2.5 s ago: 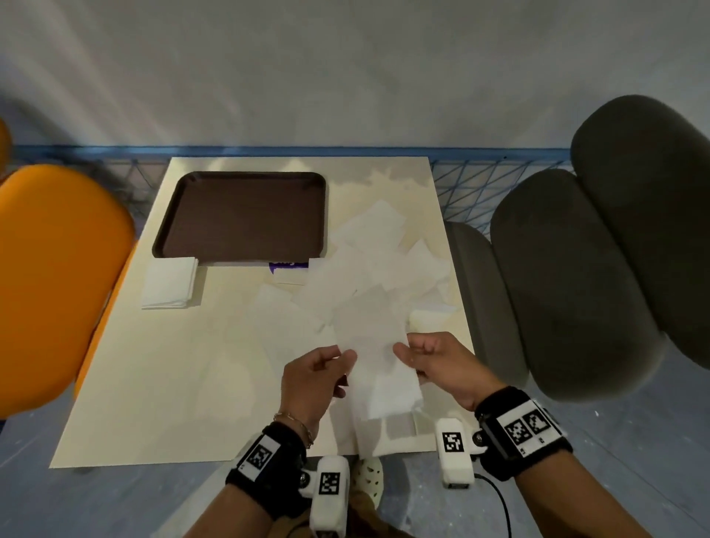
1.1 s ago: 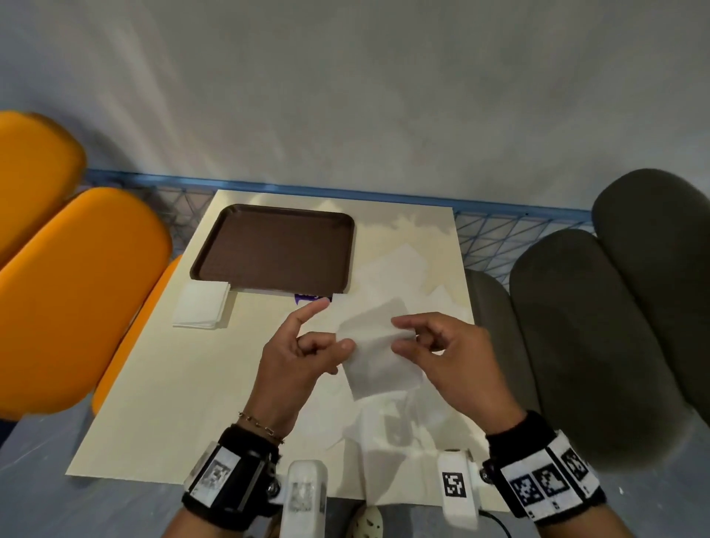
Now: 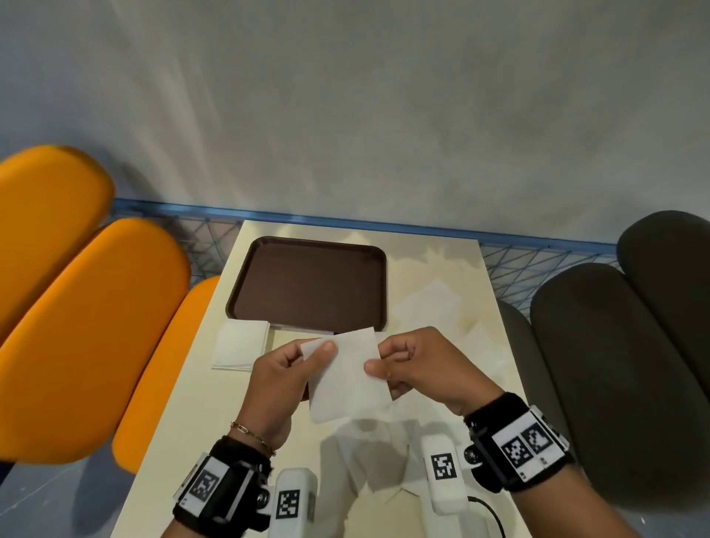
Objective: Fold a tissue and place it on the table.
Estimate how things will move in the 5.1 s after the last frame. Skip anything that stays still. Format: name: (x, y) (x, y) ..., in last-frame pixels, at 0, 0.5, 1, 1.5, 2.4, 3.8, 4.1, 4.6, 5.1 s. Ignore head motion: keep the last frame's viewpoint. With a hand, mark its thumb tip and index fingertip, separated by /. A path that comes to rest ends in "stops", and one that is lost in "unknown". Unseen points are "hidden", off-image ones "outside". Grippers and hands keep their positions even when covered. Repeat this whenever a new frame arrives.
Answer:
white paper tissue: (347, 375) (299, 374) (242, 338) stops
white paper tissue: (348, 403) (348, 403) (348, 403) (348, 403) (344, 404) (416, 358) (419, 360) (393, 350) (349, 342)
left hand: (329, 346)/(333, 346) (286, 371)/(296, 372) (227, 331)/(223, 336) (278, 345)/(270, 339) (309, 399)/(305, 385) (391, 325)/(408, 338) (395, 321)/(410, 342) (387, 344)/(388, 329) (362, 340)/(366, 335)
right hand: (368, 365)/(370, 368) (317, 376)/(326, 365) (367, 433)/(376, 404) (359, 418)/(367, 387) (348, 368)/(353, 369) (453, 317)/(437, 328) (460, 312)/(442, 326) (427, 345)/(423, 343) (390, 346)/(383, 326)

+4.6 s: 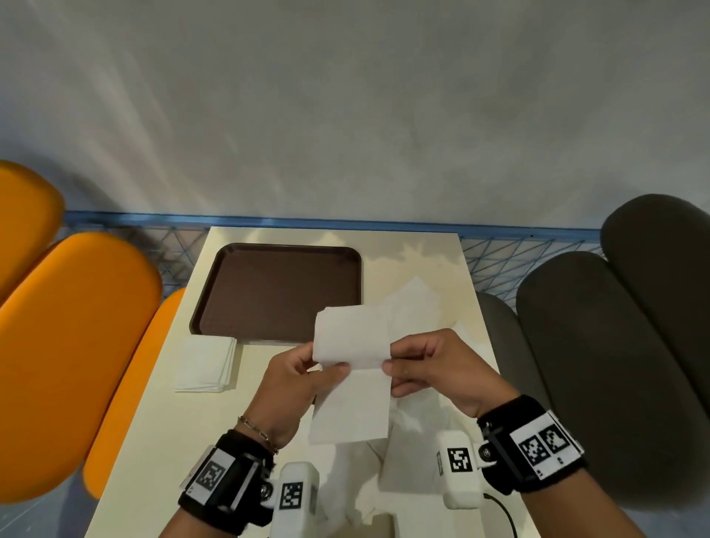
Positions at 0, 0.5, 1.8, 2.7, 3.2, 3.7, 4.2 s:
white paper tissue: (352, 374) (304, 365) (322, 375) (308, 375) (309, 380) (299, 385) (309, 387)
left hand: (344, 369)/(345, 351) (317, 364)/(324, 356) (308, 344)/(311, 331) (283, 339)/(283, 315) (277, 341)/(269, 308) (267, 337)/(244, 307) (272, 345)/(247, 320)
right hand: (386, 368)/(384, 365) (340, 376)/(330, 355) (334, 349)/(342, 349) (318, 352)/(334, 352) (319, 354)/(334, 354) (336, 354)/(345, 341) (331, 375)/(337, 353)

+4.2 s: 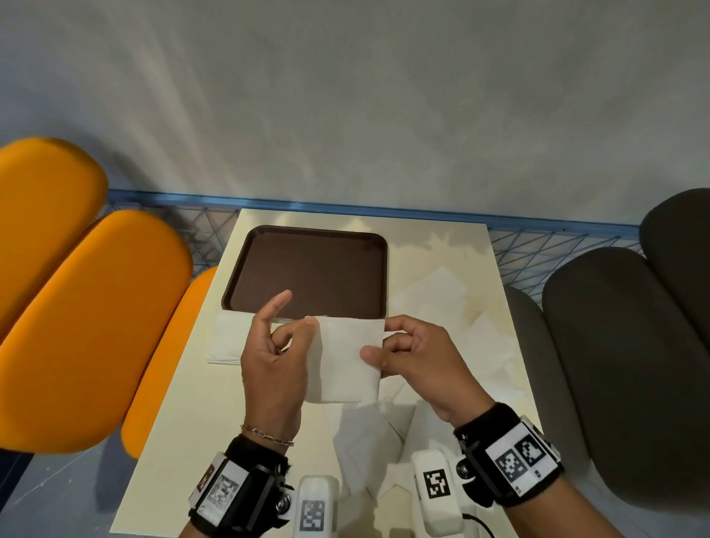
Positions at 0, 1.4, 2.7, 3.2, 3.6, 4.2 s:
white paper tissue: (344, 359) (245, 352) (241, 333) stops
left hand: (310, 317)/(287, 292) (230, 346)/(233, 349) (229, 329)/(221, 336) (224, 345)/(211, 346) (233, 371)/(208, 325) (332, 402)/(330, 377)
right hand: (366, 350)/(371, 330) (258, 349)/(267, 348) (250, 340)/(246, 337) (257, 352)/(254, 351) (272, 366)/(268, 347) (377, 424)/(374, 389)

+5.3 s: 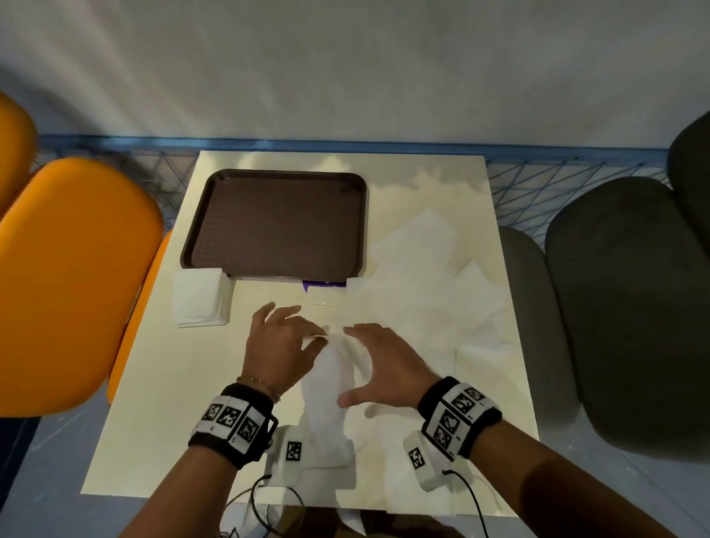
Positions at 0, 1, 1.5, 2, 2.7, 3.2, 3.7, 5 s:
white paper tissue: (328, 383) (324, 356) (358, 383) (327, 380) (378, 378) (375, 357) (341, 352) (251, 359)
left hand: (323, 338)/(321, 336) (285, 341)/(287, 344) (309, 372)/(286, 341) (338, 375)/(323, 355) (332, 354)/(337, 314) (336, 349)/(335, 356) (336, 336)/(341, 337) (245, 341)/(245, 327)
right hand: (339, 395)/(347, 326) (353, 348)/(363, 336) (358, 357)/(361, 343) (346, 353)/(341, 345) (380, 348)/(343, 363) (409, 289)/(386, 286) (349, 390)/(346, 288) (269, 328)/(277, 330)

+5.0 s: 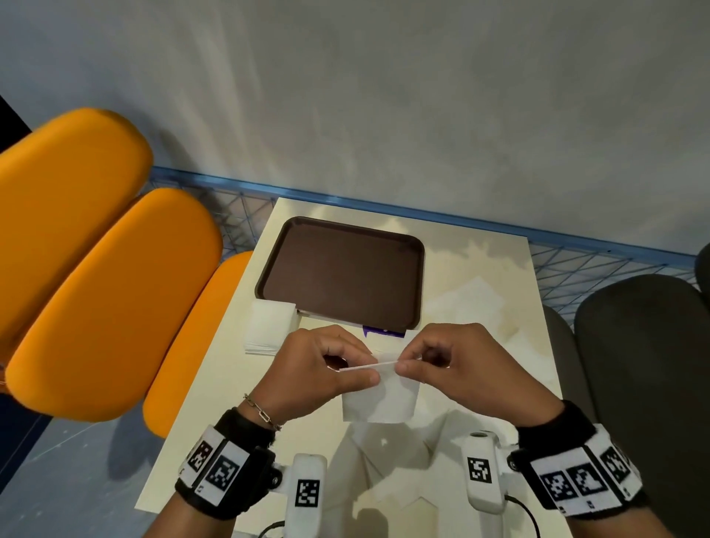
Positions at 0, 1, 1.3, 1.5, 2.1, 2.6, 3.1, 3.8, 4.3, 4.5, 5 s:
white paper tissue: (379, 390) (379, 374) (380, 369) (380, 369) (382, 366) (368, 369) (359, 364) (325, 368) (295, 354) (279, 346) (271, 320)
left hand: (375, 374)/(375, 362) (349, 348)/(346, 328) (348, 343)/(342, 311) (350, 340)/(344, 309) (353, 334)/(348, 307) (343, 325)/(342, 305) (335, 329)/(328, 310) (299, 335)/(293, 318) (286, 355)/(283, 348) (268, 349)/(269, 354) (261, 323)/(255, 335)
right hand: (399, 366)/(404, 368) (408, 352)/(417, 348) (407, 343)/(418, 343) (408, 343)/(418, 343) (411, 345)/(423, 338) (393, 334)/(388, 338) (385, 331)/(375, 340) (346, 376)/(353, 384) (313, 376)/(319, 372) (308, 383)/(311, 373) (376, 426)/(374, 390)

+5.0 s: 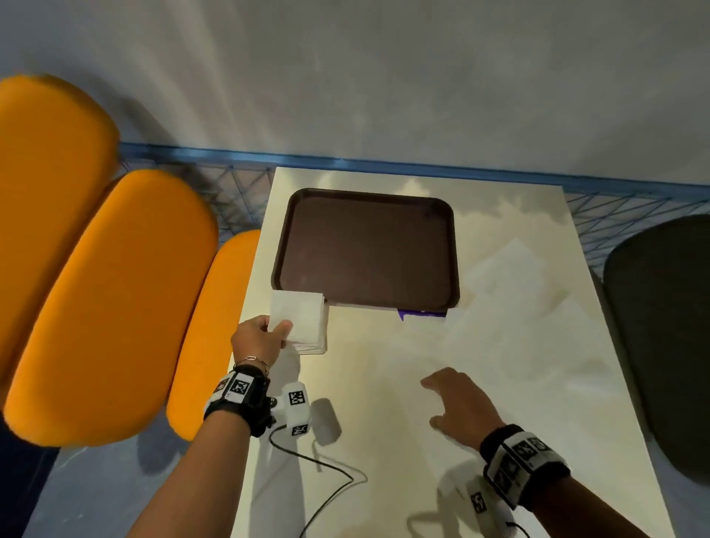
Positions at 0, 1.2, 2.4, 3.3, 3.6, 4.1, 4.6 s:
white paper tissue: hidden (458, 457) (601, 430) (575, 412) (543, 418) (517, 412) (501, 391)
left hand: (287, 322)/(283, 336) (420, 460)/(406, 421) (560, 417)/(558, 405) (524, 391)/(529, 370) (493, 386)/(500, 344) (480, 379)/(480, 361) (486, 385)/(469, 351)
right hand: (431, 418)/(422, 379) (434, 414)/(430, 414) (620, 426)/(602, 385) (586, 404)/(592, 366) (567, 399)/(569, 368) (534, 388)/(533, 379) (534, 377)/(521, 361)

